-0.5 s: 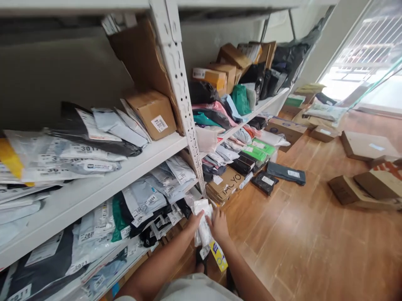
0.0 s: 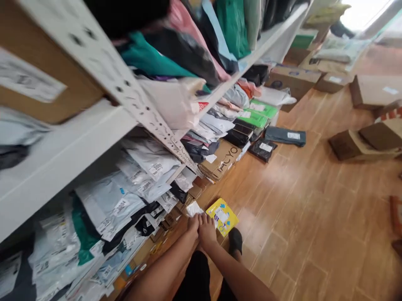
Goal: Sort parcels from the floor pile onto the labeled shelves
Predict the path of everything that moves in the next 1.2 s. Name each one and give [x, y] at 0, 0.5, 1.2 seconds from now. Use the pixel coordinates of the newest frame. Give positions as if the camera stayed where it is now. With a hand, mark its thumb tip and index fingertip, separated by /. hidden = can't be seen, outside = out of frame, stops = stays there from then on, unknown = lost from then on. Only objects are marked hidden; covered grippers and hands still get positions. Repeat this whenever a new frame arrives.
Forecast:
small white plastic parcel: [195, 210] [188, 177] [186, 185]
right hand: [201, 225]/[198, 214] [193, 180]/[191, 174] [184, 177]/[186, 171]

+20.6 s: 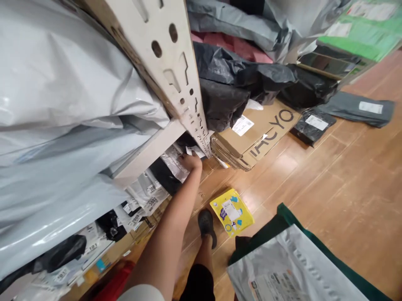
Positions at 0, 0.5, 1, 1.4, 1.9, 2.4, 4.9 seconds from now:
dark gray plastic parcel: [193, 150] [187, 144] hidden hidden hidden hidden hidden
left hand: [191, 151]/[187, 154] [198, 150]/[199, 148] [223, 199]/[217, 186] unknown

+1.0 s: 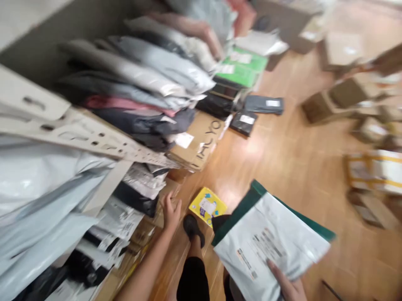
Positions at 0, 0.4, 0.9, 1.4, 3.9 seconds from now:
green plastic mailer: [251, 203] outside hidden hidden hidden

